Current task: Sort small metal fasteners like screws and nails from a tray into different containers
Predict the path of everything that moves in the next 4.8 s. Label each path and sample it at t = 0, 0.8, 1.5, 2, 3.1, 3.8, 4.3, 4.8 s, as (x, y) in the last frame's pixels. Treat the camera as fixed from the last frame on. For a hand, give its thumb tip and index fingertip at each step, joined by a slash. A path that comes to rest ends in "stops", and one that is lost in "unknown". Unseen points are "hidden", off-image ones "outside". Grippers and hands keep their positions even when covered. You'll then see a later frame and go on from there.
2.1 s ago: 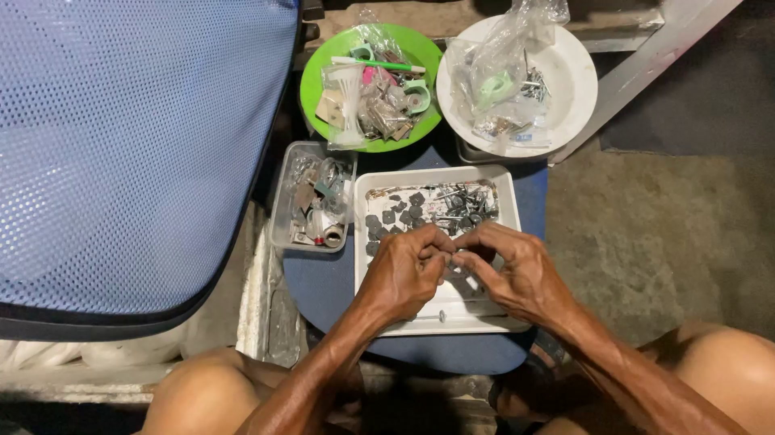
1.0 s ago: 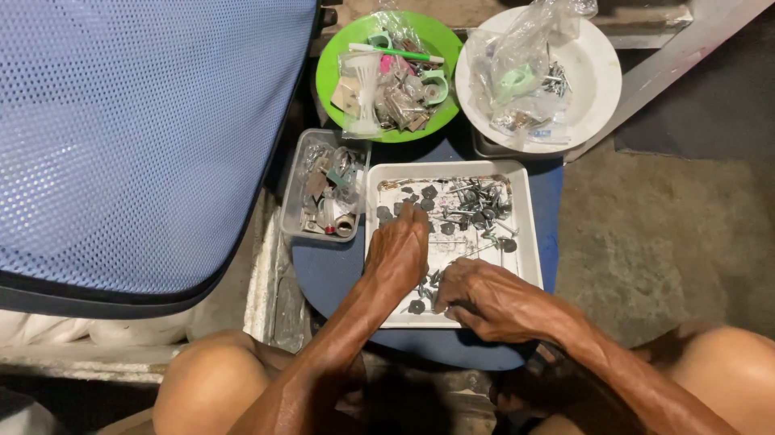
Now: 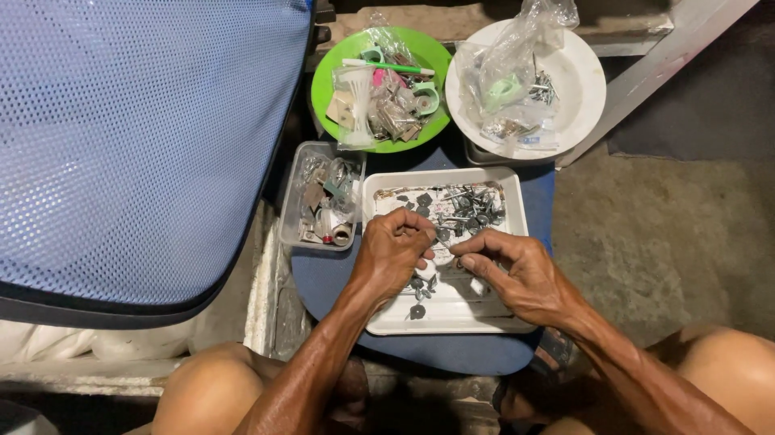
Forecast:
roofing nail with dark head: (417, 312) (417, 312) (431, 312) (463, 254) (446, 246) hidden hidden hidden
metal roofing nail: hidden hidden hidden (415, 294) (415, 294) (415, 294) (422, 301) (455, 256)
left hand: (432, 236)/(433, 232) (415, 234)/(414, 236) (421, 243)/(419, 245) (422, 250)/(424, 239) (435, 246)/(439, 235) (398, 266)/(405, 259) (413, 228)/(411, 221) (419, 224)/(418, 225)
right hand: (465, 256)/(453, 253) (493, 252)/(498, 250) (449, 305)/(444, 293) (469, 280)/(475, 272) (462, 260)/(452, 252) (460, 268)/(456, 261) (434, 308)/(427, 301) (466, 262)/(452, 255)

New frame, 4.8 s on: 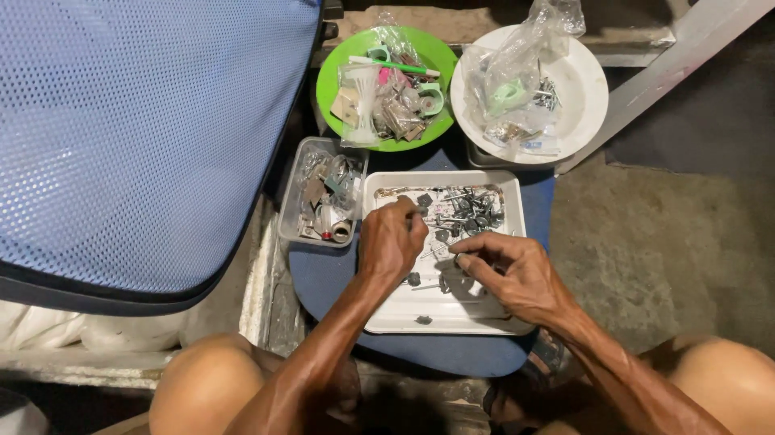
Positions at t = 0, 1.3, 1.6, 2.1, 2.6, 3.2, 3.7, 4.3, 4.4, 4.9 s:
metal roofing nail: hidden hidden hidden hidden (423, 276) (471, 261) (449, 249) (452, 247) (456, 240) (463, 245)
left hand: (420, 223)/(419, 225) (438, 235)/(450, 231) (399, 288)/(401, 275) (400, 268)/(406, 258) (392, 265)/(396, 263) (420, 277)/(420, 275) (437, 253)/(441, 241) (441, 240)/(445, 232) (434, 235)/(442, 226) (447, 250)/(462, 242)
right hand: (467, 262)/(453, 255) (469, 248)/(472, 241) (453, 274)/(451, 264) (407, 297)/(410, 295) (437, 289)/(442, 291) (486, 268)/(474, 261) (464, 258)/(453, 251) (457, 258)/(437, 215) (467, 255)/(443, 215) (466, 255)/(467, 240)

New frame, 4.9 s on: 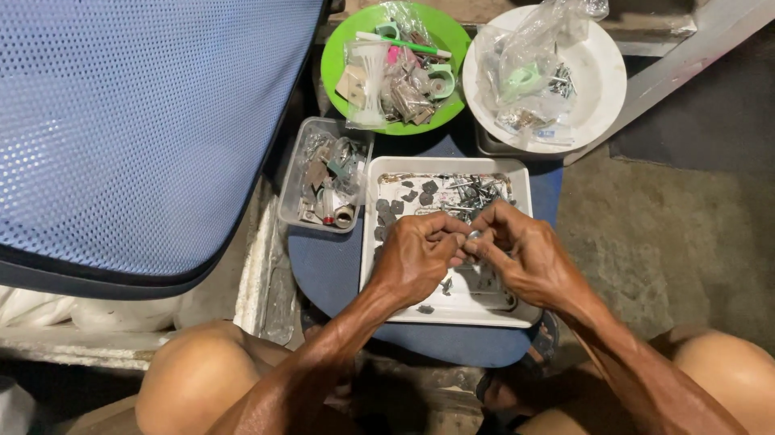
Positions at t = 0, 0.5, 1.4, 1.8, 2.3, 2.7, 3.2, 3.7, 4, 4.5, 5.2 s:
metal roofing nail: hidden hidden hidden hidden (461, 261) (459, 249) (463, 243) (465, 241) (473, 231) hidden hidden
left hand: (457, 240)/(472, 232) (421, 215)/(436, 211) (405, 242)/(408, 237) (415, 230)/(413, 228) (427, 225)/(429, 227) (428, 226)/(431, 221) (432, 228)/(437, 220) (452, 239)/(459, 232) (456, 237)/(469, 230) (444, 232)/(451, 234) (467, 239)/(476, 243)
right hand: (475, 246)/(477, 231) (498, 231)/(489, 225) (496, 259)/(479, 255) (485, 245)/(487, 240) (473, 264)/(463, 258) (470, 254)/(463, 247) (472, 253)/(462, 246) (468, 248)/(463, 227) (479, 238)/(474, 227) (490, 220)/(490, 197) (503, 231)/(494, 217)

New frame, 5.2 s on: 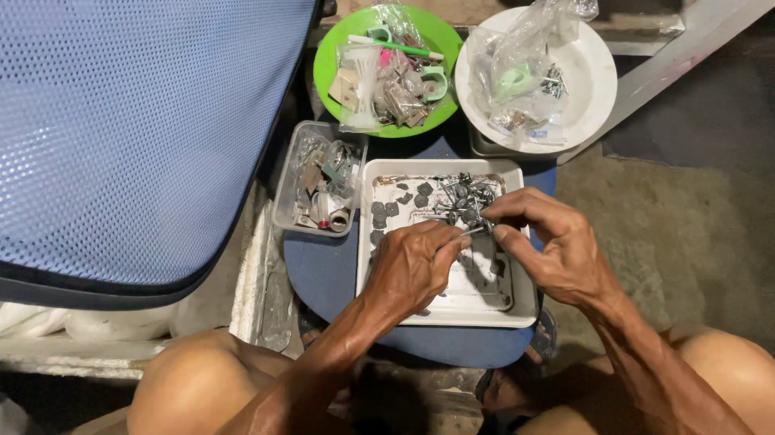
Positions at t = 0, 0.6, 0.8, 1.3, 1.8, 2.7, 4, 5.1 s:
long silver nail: (473, 230) (469, 257) (465, 254) (476, 256) (461, 279) stops
long silver nail: hidden hidden hidden hidden hidden (475, 214) (472, 243) (486, 252)
left hand: (459, 238)/(468, 242) (455, 262)/(450, 275) (459, 263)/(454, 280) (478, 261)/(476, 253) (436, 218)/(429, 205) (440, 224)/(446, 227) (463, 242)/(466, 243) (440, 217)/(433, 210)
right hand: (495, 229)/(485, 215) (477, 262)/(474, 266) (472, 254)/(464, 248) (467, 263)/(478, 256) (515, 244)/(518, 236) (485, 229)/(486, 216) (478, 250)/(475, 243) (494, 260)/(496, 250)

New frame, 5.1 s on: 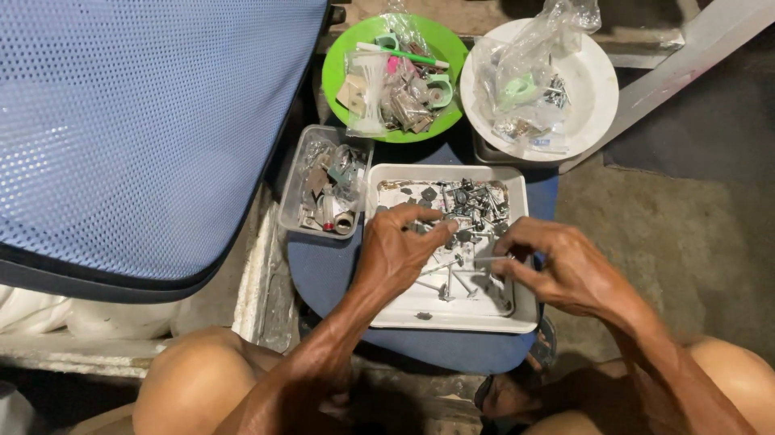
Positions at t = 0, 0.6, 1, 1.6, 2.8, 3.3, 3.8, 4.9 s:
long silver nail: hidden (461, 207) (476, 223) (477, 235) hidden hidden hidden hidden
long silver nail: hidden hidden hidden hidden (478, 216) (474, 240) (465, 252) hidden
left hand: (445, 223)/(438, 216) (451, 232)/(452, 236) (456, 235)/(468, 235) (457, 247)/(462, 249) (451, 236)/(453, 230) (457, 243)/(467, 242) (457, 253)/(469, 260) (443, 217)/(443, 227)
right hand: (497, 267)/(499, 256) (460, 213)/(461, 199) (495, 217)/(484, 201) (483, 243)/(479, 232) (489, 241)/(485, 228) (488, 246)/(490, 233) (472, 256)/(466, 252) (476, 221)/(476, 211)

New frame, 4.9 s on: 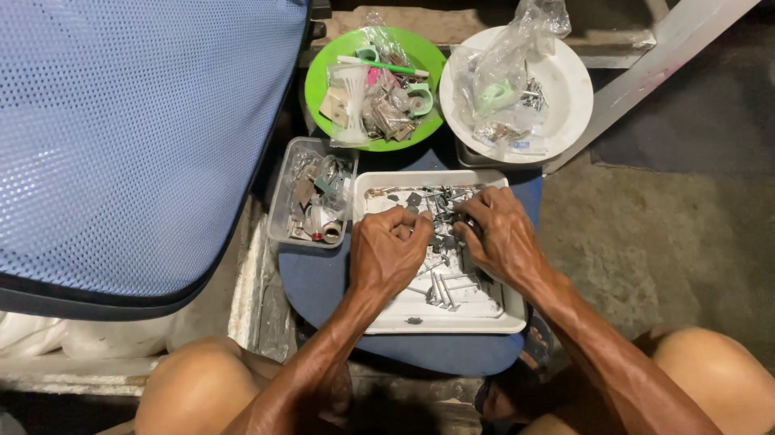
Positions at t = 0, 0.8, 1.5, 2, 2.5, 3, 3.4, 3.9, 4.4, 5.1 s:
long silver nail: (459, 217) (466, 241) (459, 234) hidden hidden hidden hidden hidden hidden hidden
long silver nail: hidden hidden hidden hidden (439, 218) (452, 232) (456, 250) (460, 232) hidden hidden
left hand: (426, 224)/(427, 233) (445, 243)/(456, 241) (469, 243)/(463, 226) (421, 222)/(419, 223) (424, 237)/(430, 224) (429, 245)/(438, 240) (443, 255)/(452, 255) (468, 237)/(465, 226) (426, 231)/(426, 229) (437, 251)/(446, 246)
right hand: (462, 226)/(461, 216) (483, 243)/(476, 232) (460, 238)/(461, 229) (463, 251)/(455, 241) (452, 238)/(447, 229) (470, 233)/(461, 221) (461, 254)/(455, 247) (458, 243)/(460, 230) (457, 258)/(456, 250) (463, 247)/(455, 239)

